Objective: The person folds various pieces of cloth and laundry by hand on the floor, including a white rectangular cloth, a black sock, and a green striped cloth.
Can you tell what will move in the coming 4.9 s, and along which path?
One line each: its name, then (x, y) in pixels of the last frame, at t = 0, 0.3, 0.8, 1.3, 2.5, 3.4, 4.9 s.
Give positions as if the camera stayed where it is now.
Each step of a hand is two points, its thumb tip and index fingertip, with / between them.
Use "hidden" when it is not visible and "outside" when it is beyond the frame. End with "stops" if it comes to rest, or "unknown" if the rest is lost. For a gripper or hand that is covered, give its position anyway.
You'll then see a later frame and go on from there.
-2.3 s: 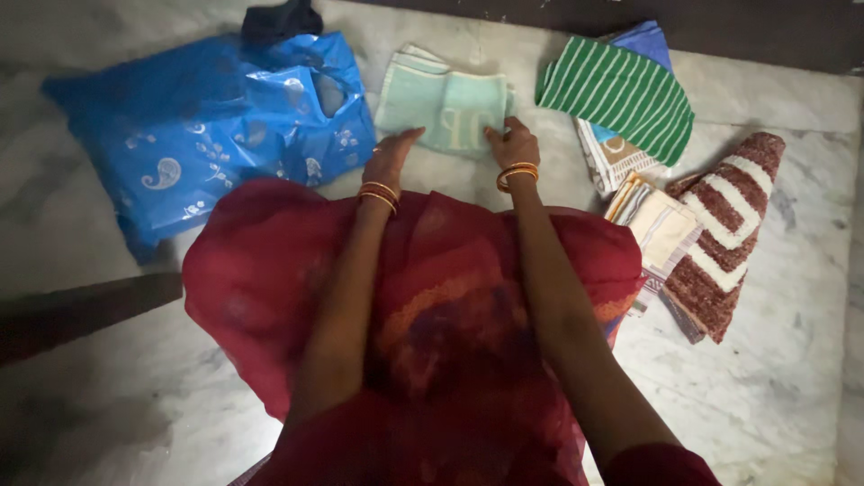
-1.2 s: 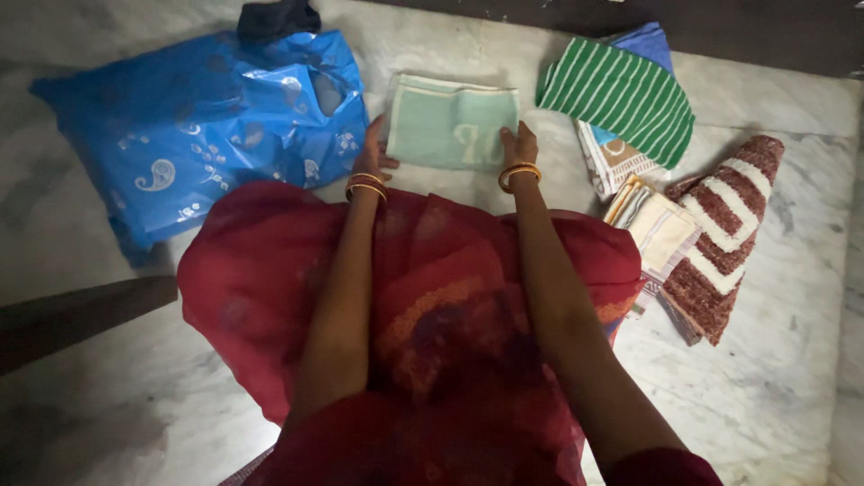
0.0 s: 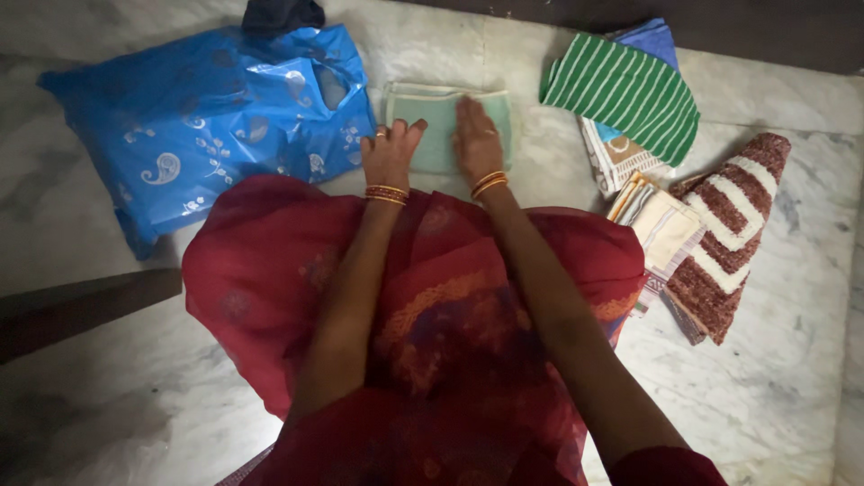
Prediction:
left hand: (406, 143)/(422, 124) (418, 163)/(448, 143) (398, 156)/(421, 131) (416, 174)/(434, 159) (438, 169)/(469, 151) (428, 178)/(441, 157) (418, 179)/(433, 160)
right hand: (458, 133)/(464, 98) (445, 147)/(449, 108) (502, 136)/(520, 101) (452, 186)/(464, 139) (461, 163)/(454, 133) (438, 181)/(431, 168) (439, 144)/(449, 109)

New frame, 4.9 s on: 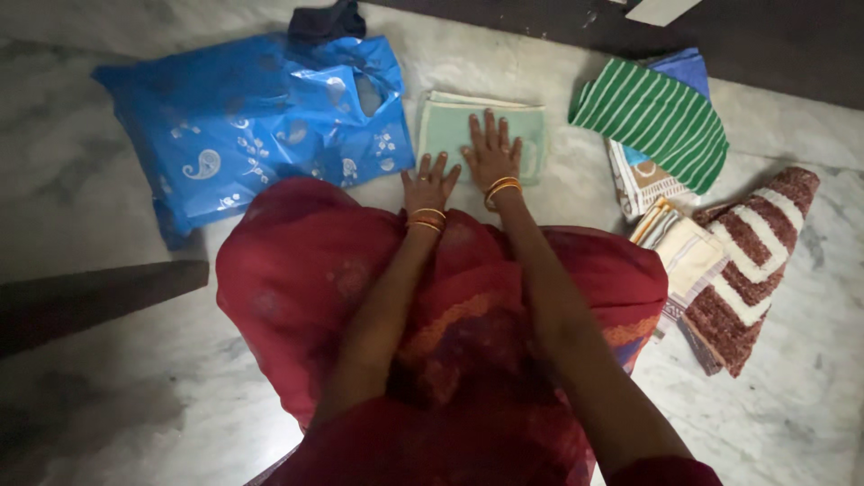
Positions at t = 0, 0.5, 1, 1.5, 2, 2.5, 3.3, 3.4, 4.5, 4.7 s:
folded mint green towel with lettering: (482, 138) (482, 138) (480, 138) (607, 79) (492, 149) (485, 134) stops
left hand: (441, 182)/(457, 164) (442, 183)/(456, 160) (434, 174)/(461, 153) (432, 182)/(460, 151) (444, 176)/(457, 152) (444, 183)/(454, 161) (468, 159)/(478, 132) (470, 150)/(482, 123) (464, 142)/(480, 110) (462, 143)/(480, 112)
right hand: (464, 149)/(476, 115) (518, 153)/(553, 130) (532, 139)/(537, 141) (578, 103)/(595, 90) (471, 172)/(485, 144) (462, 166)/(476, 131) (479, 151)/(492, 114) stops

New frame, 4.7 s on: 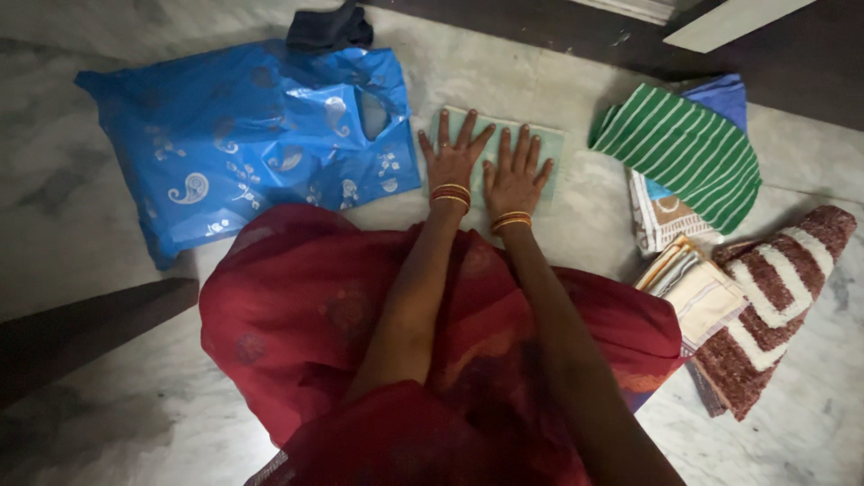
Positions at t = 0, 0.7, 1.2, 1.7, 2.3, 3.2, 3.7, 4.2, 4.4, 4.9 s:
left hand: (470, 154)/(492, 122) (460, 147)/(496, 117) (456, 151)/(496, 117) (461, 143)/(495, 114) (454, 176)/(471, 159) (442, 188)/(452, 177) (431, 187)/(446, 166) (433, 192)/(453, 161) stops
right hand: (488, 161)/(508, 129) (527, 138)/(554, 110) (527, 135)/(554, 109) (527, 135)/(554, 107) (484, 167)/(506, 133) (480, 205)/(490, 158) (504, 182)/(528, 147) (600, 135)/(644, 126) (637, 143)/(666, 136) (611, 131)/(632, 109)

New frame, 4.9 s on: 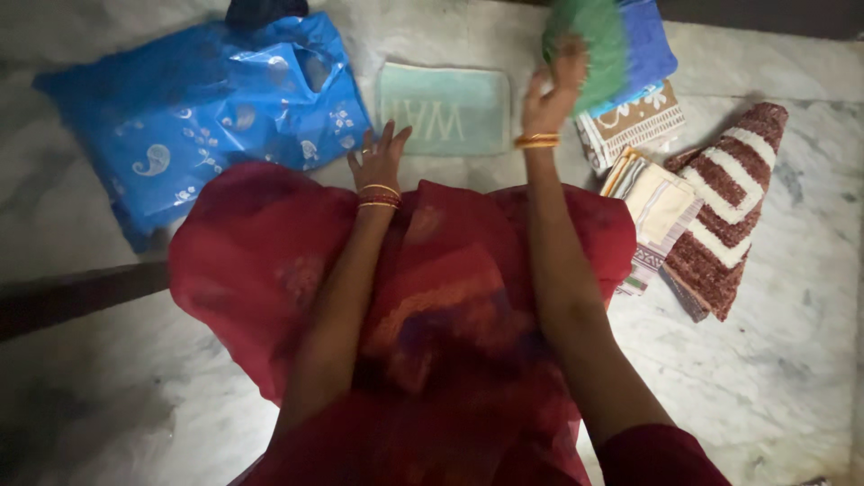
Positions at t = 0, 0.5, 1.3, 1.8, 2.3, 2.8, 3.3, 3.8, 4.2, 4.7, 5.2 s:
green cloth with white stripes: (589, 47) (408, 125) (409, 131) (401, 127) (403, 124) (398, 122) (395, 120) (426, 141) (425, 144) (420, 138) (414, 127)
left hand: (389, 165)/(405, 127) (359, 124)/(361, 103) (362, 131)/(366, 106) (387, 136)/(398, 114) (370, 130)/(388, 118) (359, 127)/(377, 111) (363, 125)/(373, 107) (316, 117)/(299, 99) (342, 134)/(364, 104) (321, 125)/(338, 90) (316, 97)/(332, 52)
right hand: (543, 71)/(557, 45) (464, 118)/(451, 110) (412, 174)/(407, 147) (423, 145)/(429, 138) (441, 129)/(441, 129) (427, 137)/(422, 130) (421, 145)/(420, 135) (516, 97)/(511, 101) (508, 98)/(502, 103) (510, 93)/(510, 93) (502, 103)/(521, 58)

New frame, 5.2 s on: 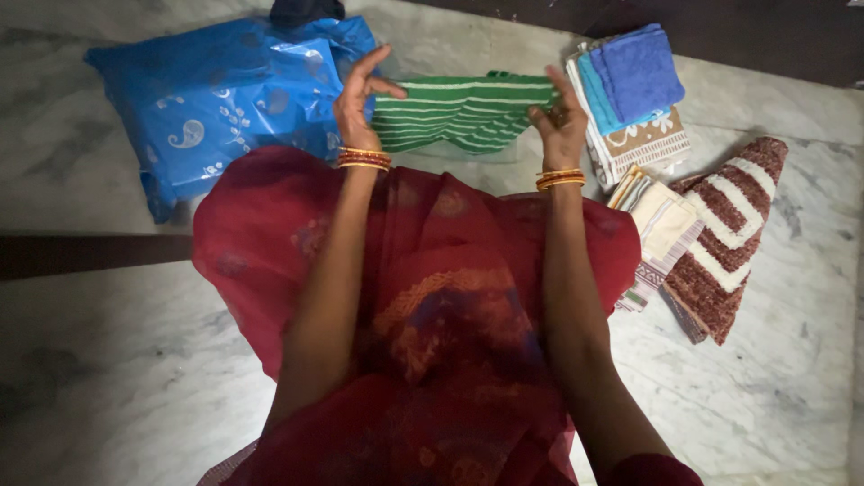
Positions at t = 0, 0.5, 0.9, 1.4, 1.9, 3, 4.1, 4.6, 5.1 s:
green cloth with white stripes: (462, 109) (475, 59) (458, 121) (466, 118) (457, 126) stops
left hand: (362, 85)/(380, 48) (359, 46)/(392, 4) (401, 130)/(419, 130) (401, 127)/(425, 116) (402, 135)/(423, 135) (373, 96)/(390, 76) (379, 116)/(394, 114) (395, 107)/(411, 90) (383, 99)/(399, 95)
right hand: (529, 111)/(551, 70) (556, 67)/(567, 43) (518, 154)/(526, 122) (516, 132)/(530, 91) (511, 148)/(522, 110) (513, 108)/(520, 95) (521, 99)/(521, 87) (494, 144)/(494, 141) (510, 137)/(509, 121)

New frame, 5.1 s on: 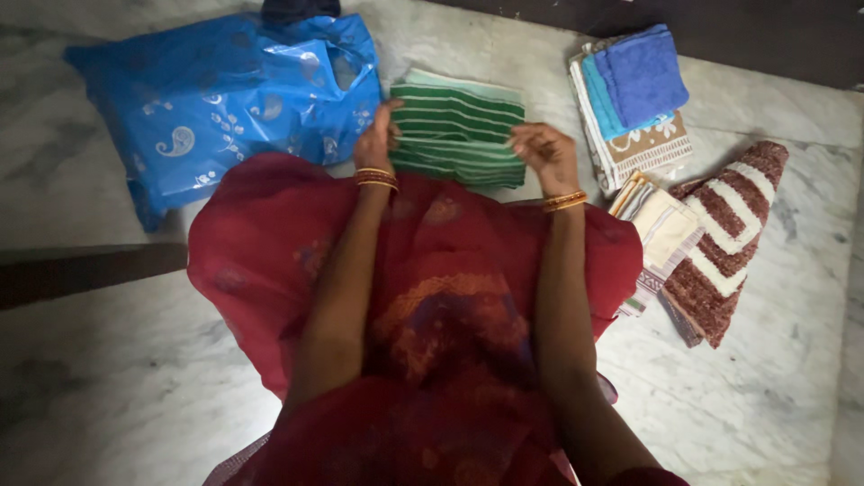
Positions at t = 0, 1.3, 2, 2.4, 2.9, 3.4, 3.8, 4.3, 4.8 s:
green cloth with white stripes: (458, 138) (457, 139) (467, 147) (483, 148) (539, 89) (531, 68) (495, 74) (468, 123) (468, 121)
left hand: (383, 109)/(398, 104) (418, 156)/(428, 145) (384, 134)/(395, 130) (410, 126)/(430, 112) (422, 19)/(426, 19) (411, 20)/(422, 4) (387, 125)/(402, 109) (394, 151)/(414, 143) (428, 173)/(451, 133)
right hand: (512, 150)/(512, 134) (497, 160)/(493, 142) (543, 152)/(537, 136) (581, 143)/(578, 137) (708, 84)/(699, 86) (688, 36)/(685, 36) (574, 151)/(570, 140) (529, 184)/(517, 177) (446, 173)/(457, 139)

